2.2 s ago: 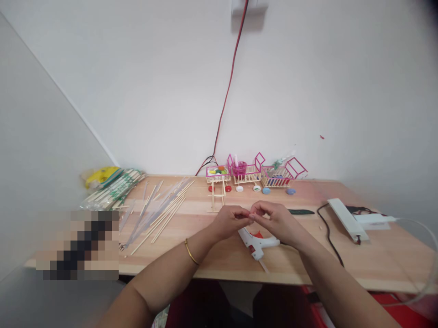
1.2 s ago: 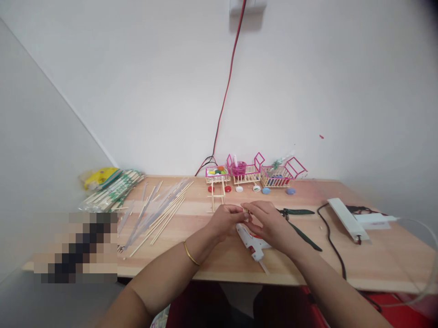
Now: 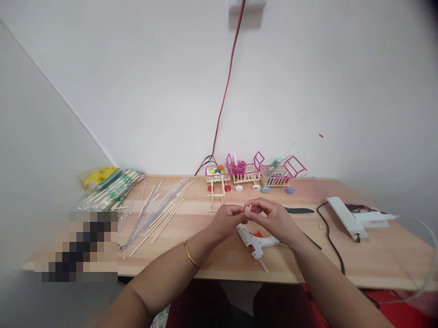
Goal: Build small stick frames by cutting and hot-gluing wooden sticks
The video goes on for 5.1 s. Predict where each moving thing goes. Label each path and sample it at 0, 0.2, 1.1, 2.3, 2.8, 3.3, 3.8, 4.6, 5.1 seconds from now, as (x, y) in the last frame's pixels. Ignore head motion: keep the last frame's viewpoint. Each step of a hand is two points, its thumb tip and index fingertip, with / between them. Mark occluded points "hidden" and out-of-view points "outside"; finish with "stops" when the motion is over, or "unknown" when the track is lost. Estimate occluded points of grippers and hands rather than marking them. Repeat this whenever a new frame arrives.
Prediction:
dark green cutting pliers: (296, 212) (296, 212) (296, 212) (263, 212) (262, 213) (263, 215) (281, 208) (293, 203) (293, 203)
left hand: (251, 214)/(254, 217) (251, 212)/(253, 214) (247, 207)/(248, 211) (250, 212)/(254, 212) (251, 213)/(255, 214) (253, 216)/(254, 219) (252, 212)/(250, 215) (249, 211)/(250, 211) (243, 208)/(242, 199)
right hand: (246, 214)/(245, 208) (246, 220)/(242, 199) (280, 216)/(279, 199) (272, 225)/(259, 205) (272, 225)/(258, 206) (269, 224)/(261, 211) (282, 217)/(279, 206) (247, 206)/(244, 208) (248, 202)/(249, 205)

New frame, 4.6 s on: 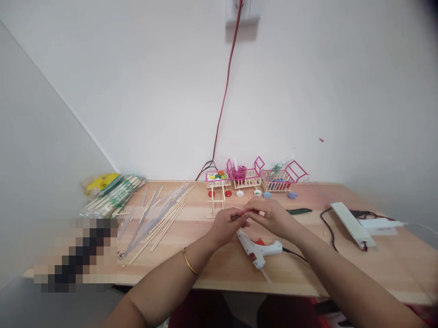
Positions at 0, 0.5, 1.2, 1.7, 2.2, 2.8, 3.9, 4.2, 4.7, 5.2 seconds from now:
short wooden stick piece: (244, 212) (243, 208) (244, 210) (245, 211) (246, 209) (231, 186) (219, 183) (218, 183) (218, 187) (221, 189)
short wooden stick piece: (245, 213) (244, 210) (246, 212) (248, 212) (250, 216) (252, 222) stops
left hand: (249, 217)/(251, 218) (243, 214)/(242, 205) (241, 209)/(240, 209) (243, 215)/(246, 213) (231, 203)/(233, 205) (206, 185)/(205, 188) (211, 182)/(210, 191) (214, 183)/(213, 191) (214, 185)/(214, 194) (218, 188)/(218, 196)
right hand: (247, 213)/(244, 214) (248, 208)/(249, 211) (247, 215)/(243, 209) (248, 213)/(247, 212) (251, 209)/(251, 212) (237, 189)/(234, 190) (221, 186)/(220, 188) (221, 187)/(220, 188) (221, 189)/(223, 189) (226, 190)/(229, 192)

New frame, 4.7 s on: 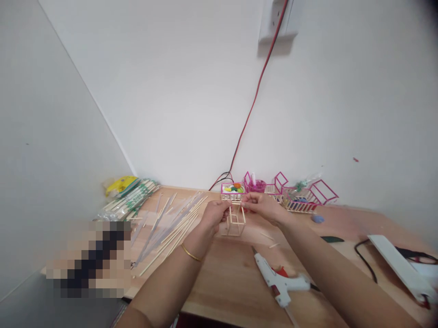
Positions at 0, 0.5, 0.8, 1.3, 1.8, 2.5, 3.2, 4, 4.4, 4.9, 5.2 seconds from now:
small wooden stick frame: (235, 220) (239, 219) (245, 222) (250, 222) (252, 224) (250, 225) (249, 229) (245, 231) stops
short wooden stick piece: (237, 202) (241, 206) (245, 208) (249, 211) (250, 212) (249, 213) (248, 213) (246, 213) stops
left hand: (234, 200)/(232, 209) (238, 204)/(237, 212) (242, 206)/(241, 214) (243, 209)/(243, 217) (245, 211)/(244, 219) (243, 211)/(243, 219) (243, 210)/(242, 221) (240, 210)/(239, 220) (241, 210)/(238, 220) (238, 210)/(237, 218) (237, 210)/(235, 217)
right hand: (241, 205)/(242, 205) (247, 207)/(250, 209) (252, 211)/(254, 213) (255, 214)/(257, 215) (256, 214)/(257, 215) (255, 216)/(257, 216) (255, 215)/(255, 217) (254, 213)/(254, 217) (253, 214)/(253, 217) (252, 212)/(251, 216) (251, 214)/(249, 214)

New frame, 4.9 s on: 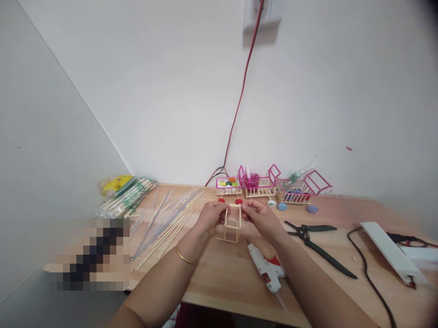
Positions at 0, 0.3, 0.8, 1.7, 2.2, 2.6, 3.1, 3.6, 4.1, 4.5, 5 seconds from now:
small wooden stick frame: (232, 223) (231, 223) (231, 222) (230, 221) (228, 220) (227, 218) (226, 218) (225, 217) (227, 216) (229, 218) (231, 201)
white hot glue gun: (268, 269) (268, 269) (268, 269) (268, 269) (268, 269) (268, 269) (268, 269) (268, 269) (268, 269) (272, 262) (271, 200)
short wooden stick piece: (235, 206) (234, 205) (234, 204) (252, 219) (258, 227) stops
left hand: (230, 203)/(229, 211) (229, 203)/(228, 210) (229, 201)/(227, 209) (226, 199)/(223, 207) (229, 203)/(223, 209) (226, 201)/(225, 206) (224, 199)/(224, 207) (219, 194)/(221, 205) (226, 201)/(225, 206) (229, 208)/(228, 214) (231, 203)/(230, 209)
right hand: (243, 204)/(242, 208) (242, 206)/(241, 206) (240, 204)/(241, 208) (260, 218)/(259, 220) (291, 216)/(302, 227) (303, 224)/(310, 232) (284, 227)/(288, 231) (309, 235)/(312, 240) (302, 274)/(283, 250) (289, 267)/(276, 259) (263, 207)/(258, 206)

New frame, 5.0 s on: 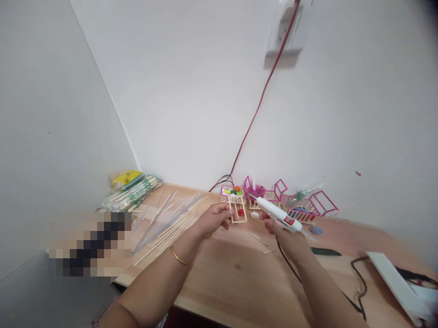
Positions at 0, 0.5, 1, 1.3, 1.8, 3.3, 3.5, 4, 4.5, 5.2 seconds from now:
white hot glue gun: (277, 214) (277, 221) (276, 221) (276, 221) (277, 221) (270, 225) (270, 225) (269, 225) (268, 246) (266, 282)
left hand: (236, 211)/(234, 217) (237, 214)/(237, 220) (238, 215)/(238, 221) (238, 216)/(237, 221) (238, 215)/(237, 221) (239, 219)/(240, 225) (240, 220)/(240, 225) (241, 220)/(240, 226) (238, 212)/(237, 219) (238, 210)/(236, 216)
right hand: (267, 220)/(262, 218) (264, 226)/(264, 225) (263, 225)/(265, 228) (264, 225)/(264, 227) (264, 225)/(265, 226) (258, 228)/(260, 231) (258, 228)/(259, 229) (257, 226)/(258, 225) unknown

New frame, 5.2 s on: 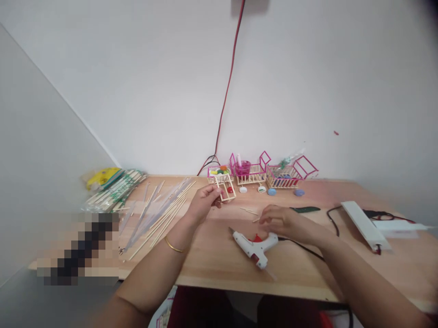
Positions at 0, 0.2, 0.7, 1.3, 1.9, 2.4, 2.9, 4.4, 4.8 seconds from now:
small wooden stick frame: (225, 188) (229, 193) (232, 197) (231, 197) (230, 196) (232, 196) (234, 197) (231, 194) (234, 192)
short wooden stick piece: (257, 220) (256, 219) (249, 191) (235, 189) (234, 189) (234, 188) (234, 187) (231, 191) (235, 185)
left hand: (222, 189)/(223, 195) (227, 193)/(227, 201) (233, 200)/(233, 209) (233, 202)/(233, 210) (233, 204)/(233, 211) (232, 200)/(232, 209) (232, 200)/(233, 208) (228, 196)/(224, 193) (233, 201)/(235, 200)
right hand: (267, 229)/(259, 227) (262, 218)/(260, 222) (255, 190)/(252, 191) (238, 190)/(238, 193) (237, 190)/(237, 192) (246, 186)/(244, 185) (240, 197)/(242, 201) (238, 200)/(237, 201) (241, 197)/(239, 197)

